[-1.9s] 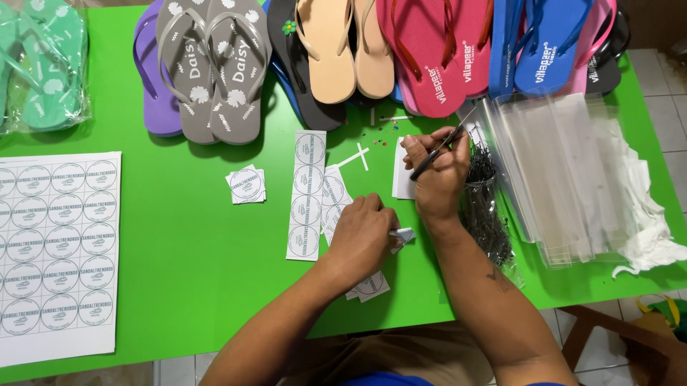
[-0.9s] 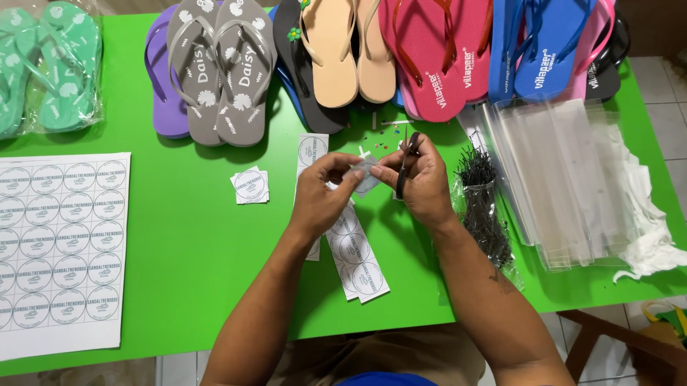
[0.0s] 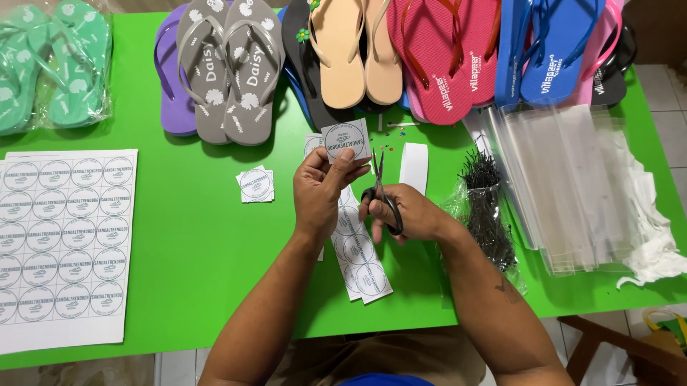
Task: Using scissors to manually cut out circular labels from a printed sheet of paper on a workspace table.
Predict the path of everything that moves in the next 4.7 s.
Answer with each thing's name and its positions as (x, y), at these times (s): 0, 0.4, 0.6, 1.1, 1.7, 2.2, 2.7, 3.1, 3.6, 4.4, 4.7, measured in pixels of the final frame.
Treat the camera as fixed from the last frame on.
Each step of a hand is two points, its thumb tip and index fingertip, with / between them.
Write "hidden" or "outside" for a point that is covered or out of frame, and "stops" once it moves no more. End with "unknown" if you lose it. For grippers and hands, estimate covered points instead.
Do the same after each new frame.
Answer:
single square printed label: (346, 143) (356, 147) (358, 148) (358, 149) (357, 148) (355, 147) (354, 147) (353, 146) (352, 147) (349, 156) (349, 156)
right hand: (365, 200)/(366, 216) (354, 201)/(367, 222) (357, 196)/(368, 223) (358, 198)/(368, 221) (359, 196)/(367, 220) (356, 196)/(367, 222) (355, 193)/(368, 222) (354, 192)/(369, 222) (354, 198)/(370, 223) stops

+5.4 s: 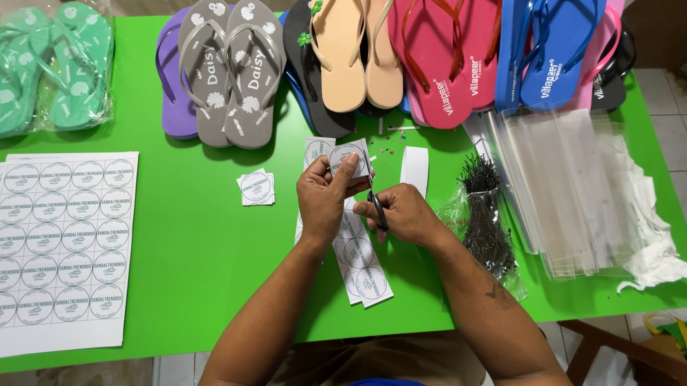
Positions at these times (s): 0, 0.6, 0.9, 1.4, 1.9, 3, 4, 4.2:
black-handled scissors: (374, 195) (376, 195) (376, 194) (376, 194) (377, 194) (378, 193) (401, 168) (395, 171)
right hand: (351, 206)/(370, 231) (352, 203)/(370, 229) (352, 202)/(370, 228) (353, 201)/(371, 228) (354, 199)/(371, 225) (353, 199)/(372, 226) (382, 160)/(376, 195) (369, 169)/(373, 201)

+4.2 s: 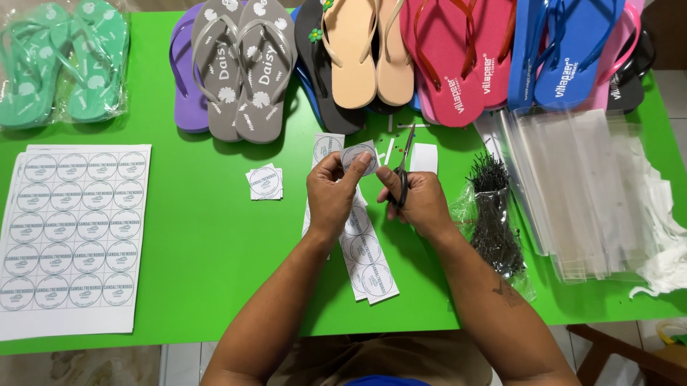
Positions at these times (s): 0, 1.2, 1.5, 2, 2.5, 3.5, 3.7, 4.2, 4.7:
black-handled scissors: (404, 168) (400, 171) (400, 172) (397, 172) (399, 173) (401, 181) (413, 172) (435, 161) (414, 183)
single square printed label: (360, 159) (262, 182) (264, 183) (263, 181) (266, 178) (257, 181) stops
strip of four printed labels: (325, 150) (325, 150) (325, 150) (325, 150) (325, 150) (327, 142) (336, 136) (356, 138) (357, 149)
left hand: (369, 156)/(364, 161) (275, 201)/(250, 152) (286, 192)/(259, 154) (272, 179)/(258, 159) (286, 169)/(269, 153) (290, 114)/(288, 121) (290, 119)/(297, 129) (379, 153)/(368, 155) (391, 176)/(400, 162)
right hand: (378, 166)/(380, 198) (375, 169)/(377, 199) (374, 169)/(376, 199) (372, 171)/(376, 200) (373, 170)/(376, 201) (365, 190)/(389, 169) (380, 175)/(408, 160) (401, 161)/(429, 146) (388, 206)/(380, 197)

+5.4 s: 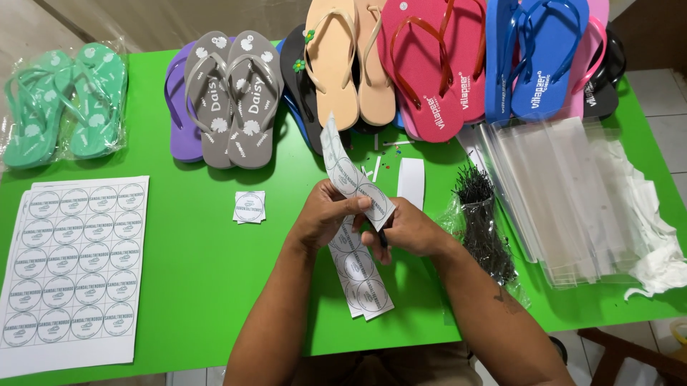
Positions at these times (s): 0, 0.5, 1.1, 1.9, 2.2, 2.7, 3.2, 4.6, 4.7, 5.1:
black-handled scissors: (381, 227) (426, 178) (429, 170) (380, 201) (374, 206) stops
strip of four printed labels: (351, 180) (325, 166) (343, 165) (310, 167) (314, 170) stops
left hand: (370, 205)/(371, 196) (362, 172)/(357, 170) (363, 174)/(368, 155) (353, 167)/(348, 164) (358, 170)/(351, 168) (365, 171)/(356, 169) (363, 171)/(355, 168) (359, 168)/(351, 167) stops
right hand: (359, 241)/(360, 234) (380, 183)/(405, 162) (383, 185)/(407, 159) (368, 208)/(366, 219) (359, 219)/(369, 234) (358, 213)/(372, 236) (359, 212)/(368, 238) (354, 213)/(368, 239) stops

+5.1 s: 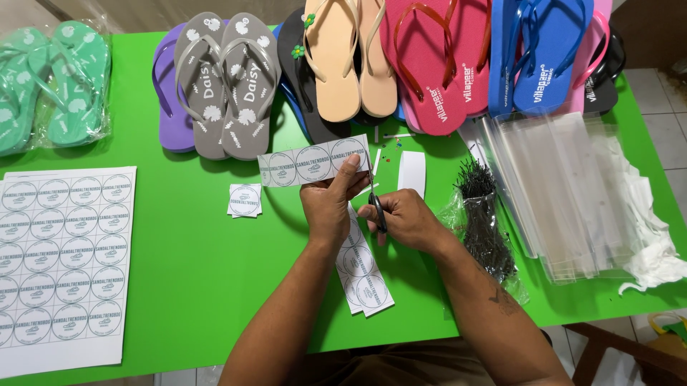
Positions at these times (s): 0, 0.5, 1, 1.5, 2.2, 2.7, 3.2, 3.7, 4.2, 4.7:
left hand: (358, 160)/(350, 160) (361, 161)/(353, 162) (359, 161)/(352, 162) (363, 160)/(355, 162) (365, 162)/(358, 165) (365, 162)/(357, 163) (367, 164)/(359, 164) stops

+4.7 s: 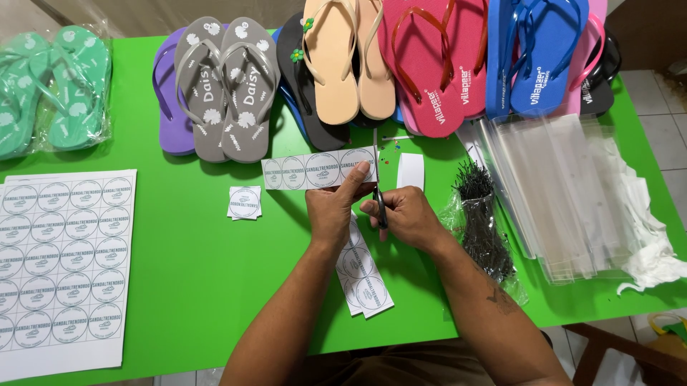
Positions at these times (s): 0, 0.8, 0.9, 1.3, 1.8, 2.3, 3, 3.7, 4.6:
black-handled scissors: (379, 193) (431, 176) (432, 172) (458, 168) (373, 211) (379, 205) (378, 203) stops
strip of four printed labels: (320, 169) (325, 173) (329, 172) (343, 165) (309, 156) (334, 163) (338, 164) (334, 163) (332, 163)
left hand: (370, 168)/(360, 168) (381, 170)/(368, 172) (381, 173)/(370, 177) (367, 170)/(364, 182) (335, 157)/(331, 158) (361, 167)/(354, 165) (365, 169)/(357, 164) (362, 166)/(355, 164) (359, 164)/(354, 163)
right hand: (358, 204)/(373, 228) (383, 180)/(404, 167) (385, 176)/(407, 166) (414, 159)/(431, 154) (365, 224)/(364, 240) (361, 216)/(374, 236) stops

